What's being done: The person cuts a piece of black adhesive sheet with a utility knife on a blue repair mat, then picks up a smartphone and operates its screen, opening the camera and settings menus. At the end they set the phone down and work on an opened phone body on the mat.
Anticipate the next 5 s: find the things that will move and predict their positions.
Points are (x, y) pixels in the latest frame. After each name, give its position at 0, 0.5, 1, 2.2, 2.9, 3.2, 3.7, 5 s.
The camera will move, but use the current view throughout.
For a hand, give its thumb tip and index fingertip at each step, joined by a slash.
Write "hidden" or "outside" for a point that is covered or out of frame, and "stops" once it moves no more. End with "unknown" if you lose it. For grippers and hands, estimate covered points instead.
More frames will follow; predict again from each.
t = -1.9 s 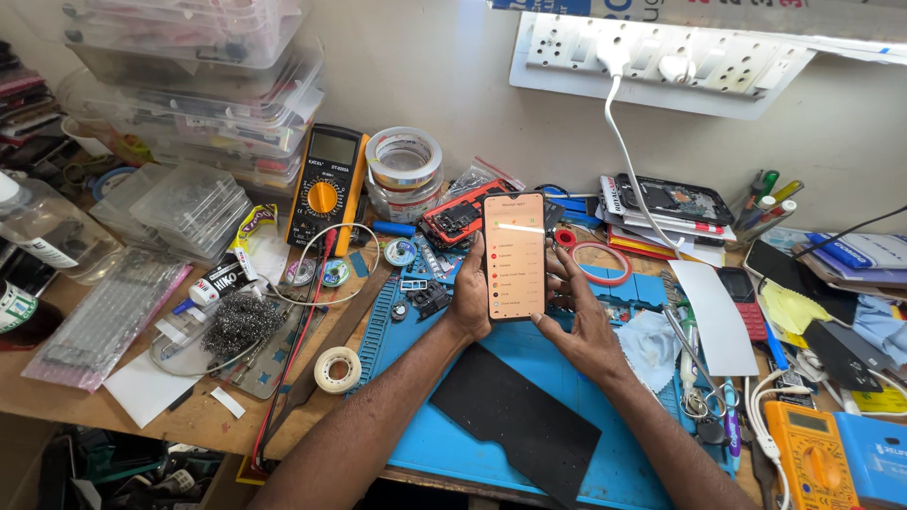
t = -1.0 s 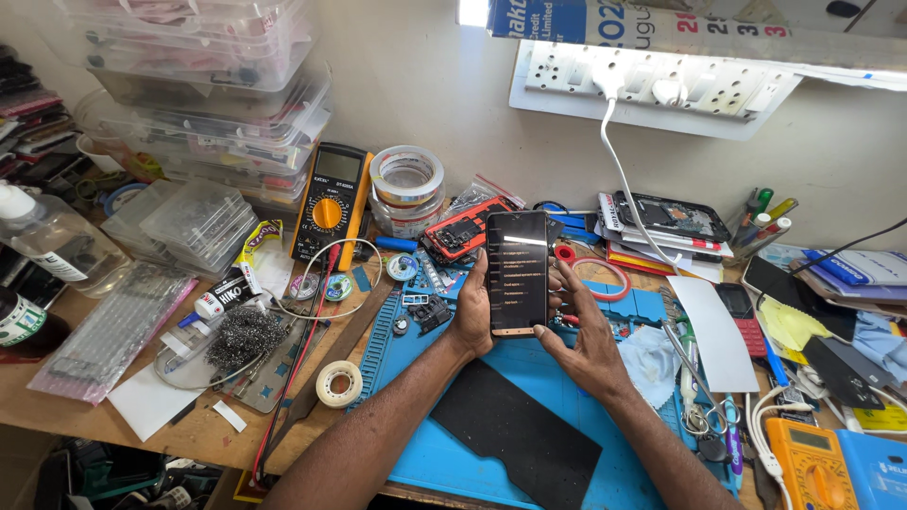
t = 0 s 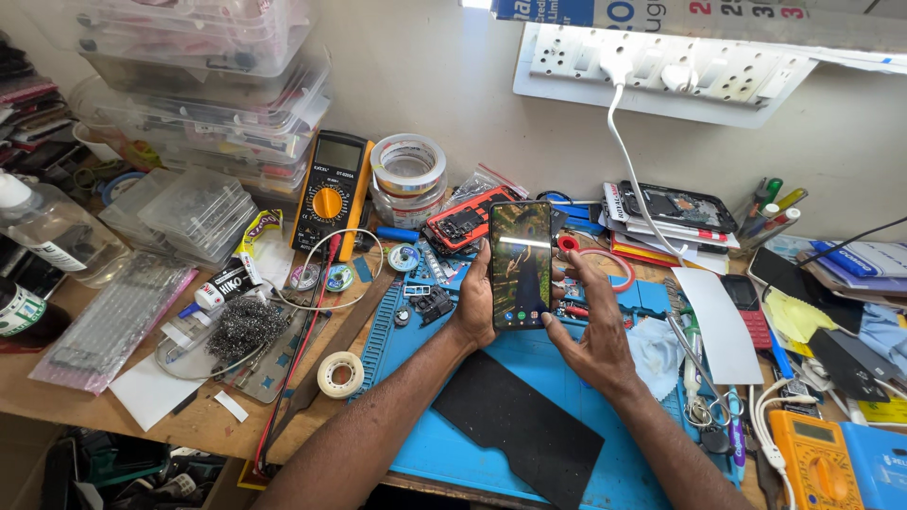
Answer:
right hand: (545, 319)/(575, 251) (540, 324)/(543, 283) (539, 325)/(536, 285) (533, 338)/(578, 249) (530, 332)/(575, 254) (557, 302)/(577, 253) (572, 291)/(572, 259) (542, 321)/(556, 263)

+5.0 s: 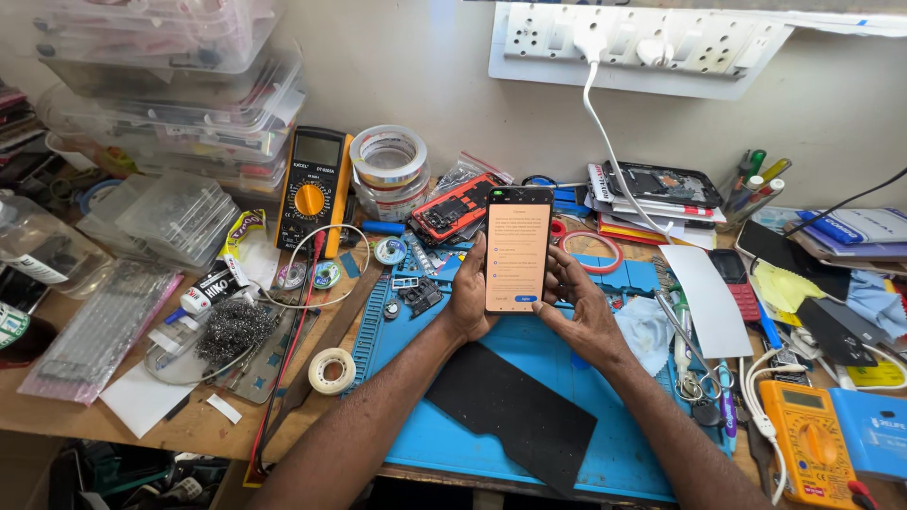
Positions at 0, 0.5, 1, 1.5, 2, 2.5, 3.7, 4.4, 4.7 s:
smartphone with open back: (517, 251) (521, 253) (521, 254) (521, 254) (522, 253) (521, 255) (528, 274) stops
left hand: (478, 233)/(543, 246) (482, 236)/(546, 246) (484, 235)/(537, 250) (485, 235)/(536, 250) (486, 234)/(540, 252) (484, 234)/(547, 246) (492, 248)/(555, 275) (494, 247)/(552, 261) (499, 250)/(555, 266)
right hand: (535, 306)/(547, 248) (531, 305)/(549, 250) (538, 301)/(549, 251) (540, 302)/(551, 252) (546, 297)/(554, 251) (564, 284)/(558, 248) (612, 272)/(574, 226) (553, 285)/(563, 239) (552, 284)/(561, 248)

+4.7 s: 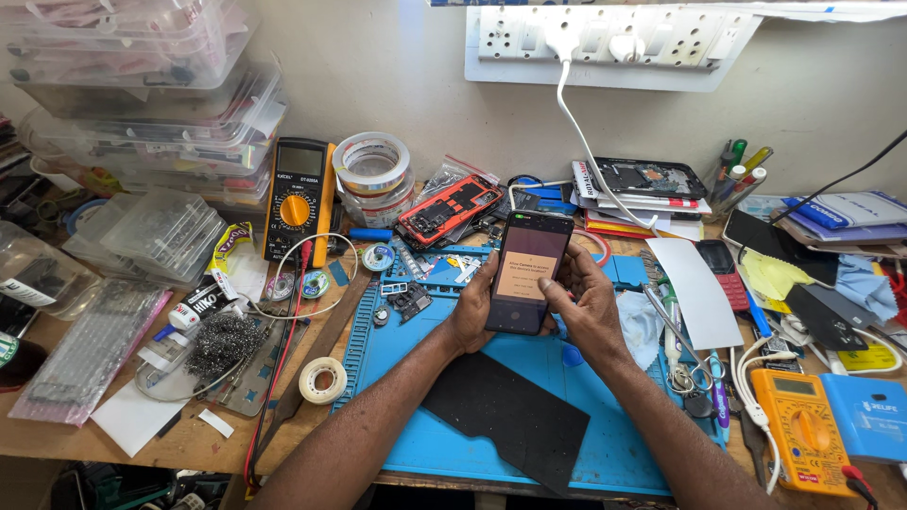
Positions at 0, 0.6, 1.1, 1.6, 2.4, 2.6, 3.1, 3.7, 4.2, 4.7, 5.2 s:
left hand: (490, 251)/(547, 265) (491, 250)/(546, 268) (484, 246)/(545, 264) (481, 244)/(543, 261) (490, 254)/(548, 279) (490, 256)/(548, 289) (490, 255)/(547, 287) (490, 257)/(547, 290) (490, 257)/(549, 286) (498, 264)/(543, 273) (552, 319)/(527, 238)
right hand: (544, 283)/(551, 246) (549, 282)/(553, 243) (549, 283)/(554, 240) (546, 285)/(550, 245) (583, 251)/(569, 235) (577, 253)/(565, 239) (574, 252)/(559, 238) (576, 255)/(561, 240) (577, 254)/(557, 254) (597, 245)/(568, 235) (616, 246)/(604, 231)

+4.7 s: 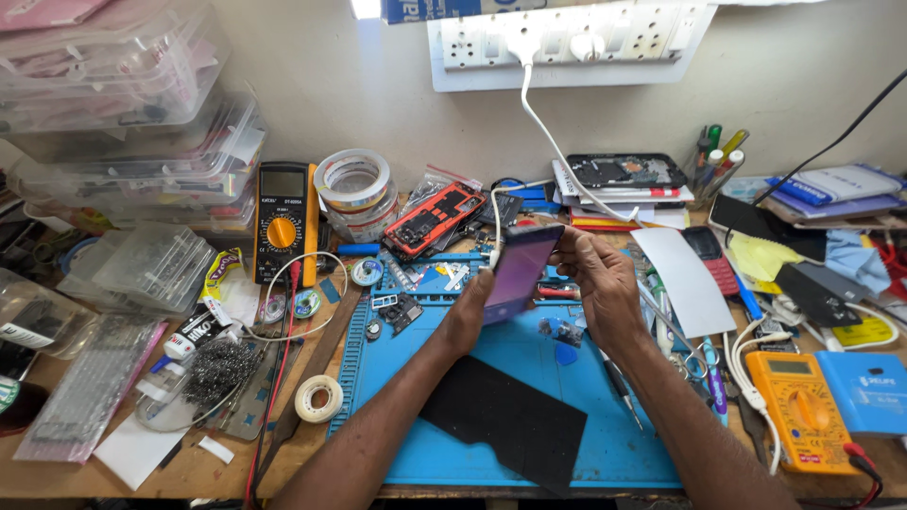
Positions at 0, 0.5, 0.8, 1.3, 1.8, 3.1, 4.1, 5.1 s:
smartphone with open back: (519, 272) (530, 275) (533, 278) (537, 280) (539, 304) (483, 392) stops
left hand: (488, 269)/(535, 273) (547, 318)/(516, 240) (547, 322)/(519, 242) (551, 326)/(522, 246) (528, 349)/(517, 267) (522, 451)/(533, 392) (524, 452)/(531, 396) (528, 458)/(533, 399)
right hand: (586, 241)/(557, 234) (605, 241)/(591, 227) (590, 255)/(587, 234) (580, 269)/(580, 234) (611, 232)/(608, 214) (581, 422)/(571, 398) (569, 409)/(549, 384) (577, 412)/(550, 387)

